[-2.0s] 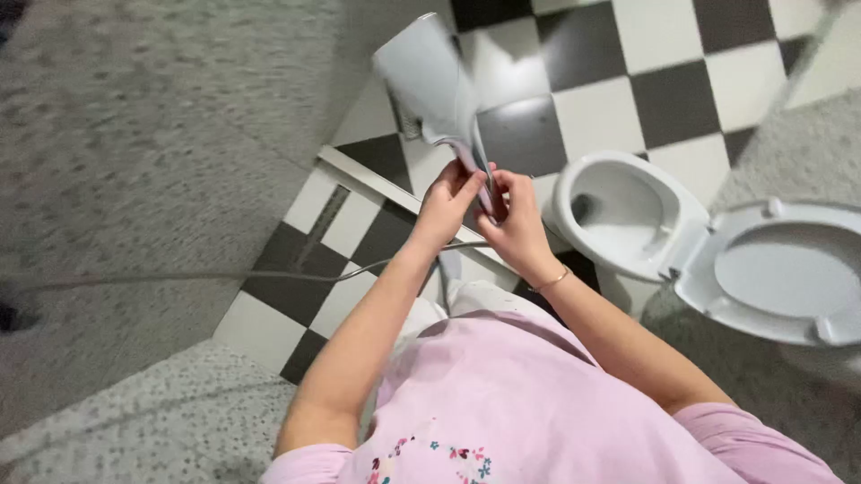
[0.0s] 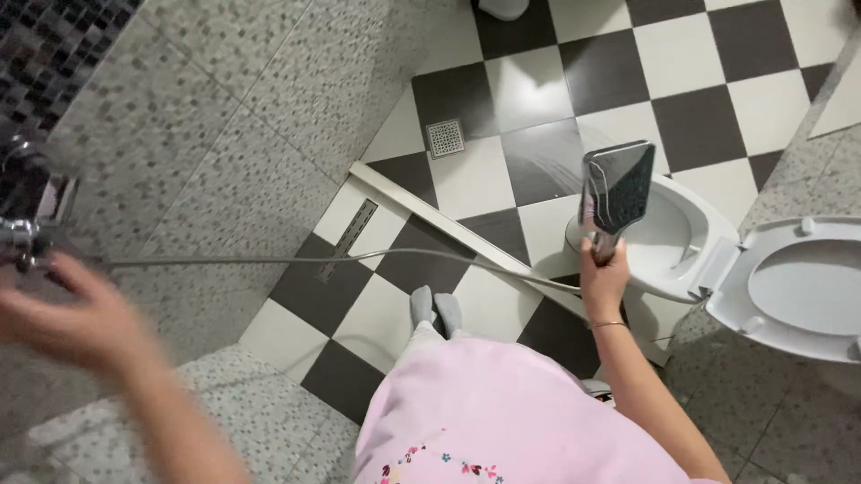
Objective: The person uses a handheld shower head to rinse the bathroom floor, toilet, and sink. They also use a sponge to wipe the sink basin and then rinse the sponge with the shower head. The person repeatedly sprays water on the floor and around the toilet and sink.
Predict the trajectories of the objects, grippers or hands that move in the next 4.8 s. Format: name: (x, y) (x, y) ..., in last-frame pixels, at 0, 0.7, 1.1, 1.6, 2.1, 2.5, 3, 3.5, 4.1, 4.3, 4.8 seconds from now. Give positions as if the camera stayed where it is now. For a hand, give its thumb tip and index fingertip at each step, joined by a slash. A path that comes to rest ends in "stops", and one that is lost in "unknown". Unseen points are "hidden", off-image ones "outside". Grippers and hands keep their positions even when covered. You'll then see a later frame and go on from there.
chrome handheld shower head: (616, 192) (517, 230) (538, 204) (506, 179) (513, 178) (508, 182) (508, 185) (470, 239) (468, 214) (460, 217) (499, 216)
left hand: (56, 259)/outside (473, 200)/(482, 203) (400, 217)/(386, 213) (11, 233)/outside outside outside/(0, 225) (3, 235)/outside (420, 182)/(434, 174) (380, 196)/(392, 190) (410, 186)/(421, 181) (460, 182)/(478, 177)
right hand: (589, 242)/(598, 256) (516, 270)/(533, 278) (521, 243)/(536, 253) (491, 228)/(515, 220) (496, 225)/(516, 238) (488, 228)/(525, 211) (495, 229)/(511, 234) (476, 272)/(494, 267) (467, 256)/(485, 253) (462, 257)/(479, 259) (487, 255)/(502, 259)

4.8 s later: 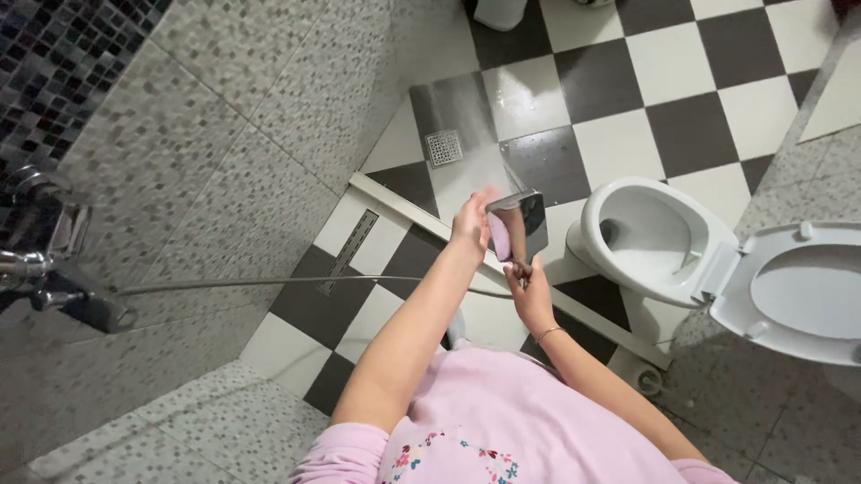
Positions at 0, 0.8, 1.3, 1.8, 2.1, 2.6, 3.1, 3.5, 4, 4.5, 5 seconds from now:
chrome handheld shower head: (518, 227) (523, 201) (542, 208) (528, 214) (483, 239) (537, 228) (515, 209) (478, 234) (521, 207) (535, 191) (536, 197)
left hand: (475, 193)/(492, 188) (8, 276)/outside outside/(25, 289) (199, 263)/(208, 223) (459, 179)/(469, 171) (409, 188)/(402, 198) (404, 248)/(404, 244) (457, 204)/(474, 216) (412, 209)/(402, 208) (4, 366)/outside (11, 263)/(32, 286)
right hand: (507, 267)/(522, 271) (508, 245)/(525, 240) (522, 251)/(537, 263) (517, 255)/(523, 259) (497, 274)/(507, 277) (517, 273)/(531, 280) (499, 257)/(513, 259) (485, 272)/(499, 276) (500, 252)/(512, 256) (511, 240)/(522, 243) (515, 247)/(524, 255)

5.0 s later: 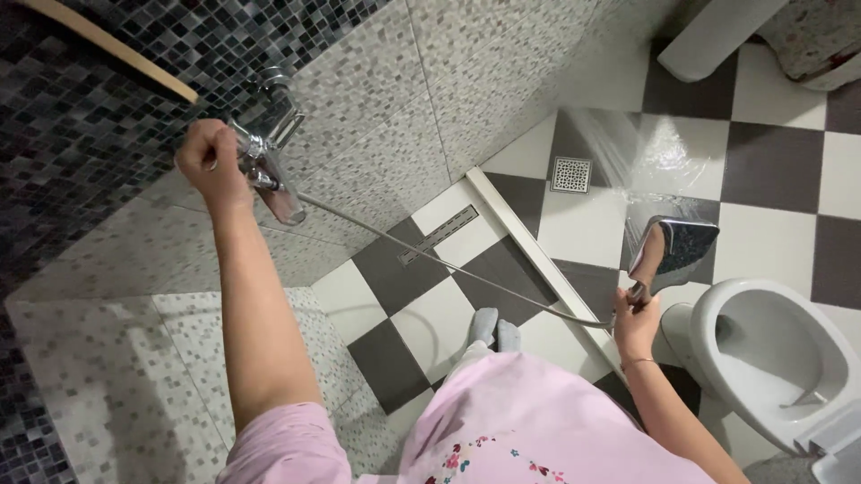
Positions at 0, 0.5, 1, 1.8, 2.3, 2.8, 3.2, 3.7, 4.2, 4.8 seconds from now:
chrome handheld shower head: (669, 251) (654, 254) (628, 256) (567, 263) (614, 242) (558, 232) (539, 235) (532, 227) (538, 239) (540, 236)
left hand: (228, 127)/(231, 151) (230, 134)/(233, 157) (248, 234)/(239, 197) (542, 190)/(552, 190) (439, 220)/(434, 192) (446, 205)/(452, 198) (527, 182)/(536, 180) (466, 196)/(472, 191) (503, 186)/(513, 184) (540, 174)/(547, 177)
right hand: (622, 292)/(629, 303) (613, 290)/(620, 305) (592, 286)/(598, 297) (563, 302)/(572, 307) (579, 279)/(596, 282) (546, 270)/(551, 279) (536, 273)/(548, 279) (531, 258)/(544, 264) (555, 271)/(568, 278) (534, 271)/(543, 283)

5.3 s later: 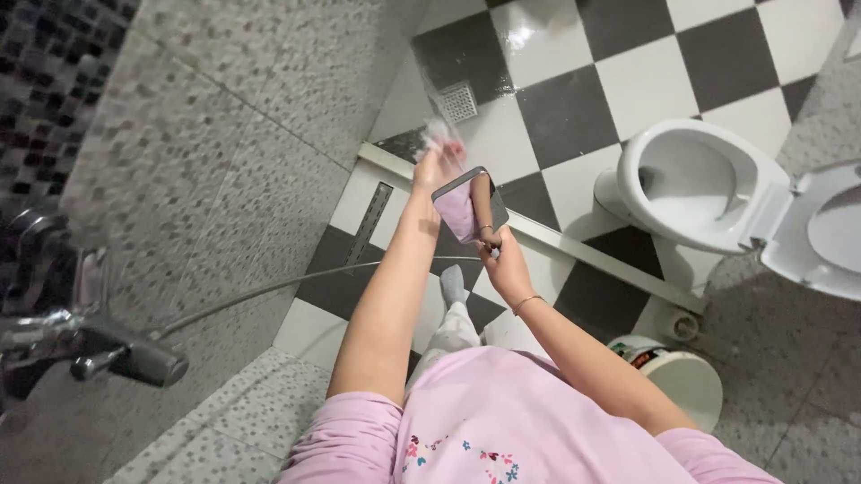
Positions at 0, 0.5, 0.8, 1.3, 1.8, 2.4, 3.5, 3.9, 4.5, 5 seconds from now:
chrome handheld shower head: (470, 207) (525, 185) (558, 188) (618, 230) outside outside outside outside (854, 390) (809, 368)
white toilet seat: (821, 229) (821, 229) (821, 229) (821, 229) (821, 229) (821, 229) (821, 229) (821, 229) outside outside
left hand: (443, 140)/(445, 150) (453, 229)/(442, 228) (482, 224)/(486, 219) (670, 177)/(652, 185) (755, 294)/(778, 271) outside outside (845, 354)/outside outside outside
right hand: (477, 244)/(492, 245) (513, 228)/(527, 230) (521, 241)/(531, 242) (582, 268)/(593, 275) (812, 295)/(811, 305) outside outside outside (809, 360)/(801, 358) (765, 352)/(763, 349)

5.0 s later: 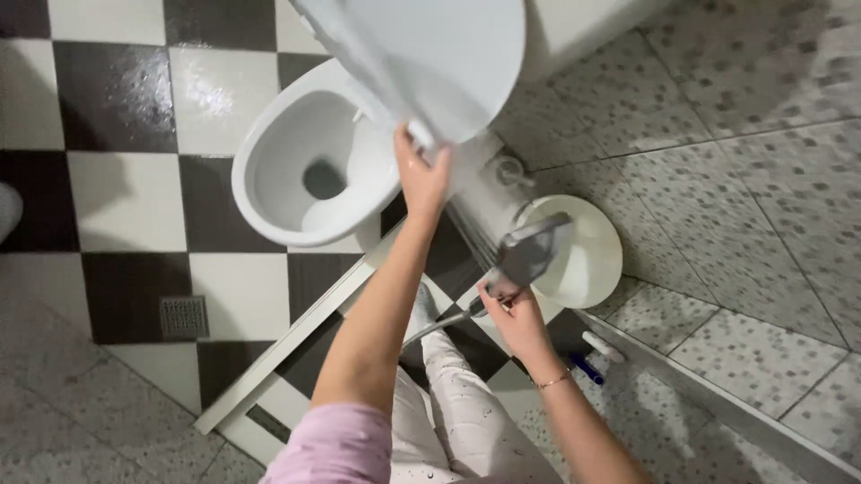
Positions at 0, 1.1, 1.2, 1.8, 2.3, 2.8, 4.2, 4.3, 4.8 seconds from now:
chrome handheld shower head: (529, 253) (390, 208) (416, 198) (470, 260) (552, 160) (560, 109) (404, 170) (427, 158) (505, 175)
white toilet seat: (370, 67) (317, 164) (317, 161) (317, 161) (317, 161) (317, 161) hidden hidden hidden
white toilet lid: (444, 54) (444, 54) (444, 54) (444, 54) (436, 61) (433, 60) (330, 151) (325, 156) (325, 156)
left hand: (450, 148)/(405, 124) (317, 237)/(324, 249) (321, 239)/(305, 261) (418, 161)/(431, 166) (496, 108)/(464, 77) (522, 79)/(456, 43) (353, 224)/(356, 235) (353, 224)/(352, 236) (429, 236)/(440, 250)
right hand: (488, 299)/(489, 288) (367, 253)/(387, 245) (382, 246)/(397, 241) (444, 304)/(455, 296) (497, 212)/(505, 220) (491, 176)/(516, 184) (394, 224)/(407, 213) (411, 210)/(426, 206) (435, 225)/(437, 229)

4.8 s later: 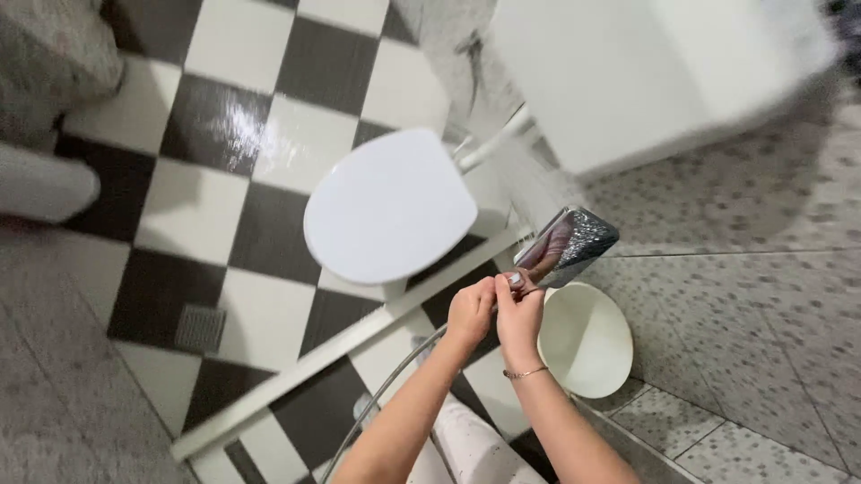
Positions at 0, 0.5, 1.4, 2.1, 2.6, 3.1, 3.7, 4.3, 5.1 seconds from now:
chrome handheld shower head: (565, 246) (747, 206) (576, 263) (751, 132) (722, 93) (663, 262) (566, 315) (463, 293) (401, 351)
left hand: (495, 282)/(496, 299) (589, 239)/(598, 250) (498, 287)/(488, 305) (595, 192)/(584, 207) (585, 185)/(583, 193) (519, 256)/(499, 235) (553, 242)/(569, 244) (389, 307)/(386, 308) (364, 314)/(376, 309)
right hand: (499, 276)/(499, 279) (770, 210)/(745, 171) (577, 289)/(552, 288) (640, 183)/(638, 182) (618, 163)/(630, 165) (590, 281)/(600, 290) (516, 336)/(520, 341) (455, 327)/(467, 325) (401, 384)/(413, 374)

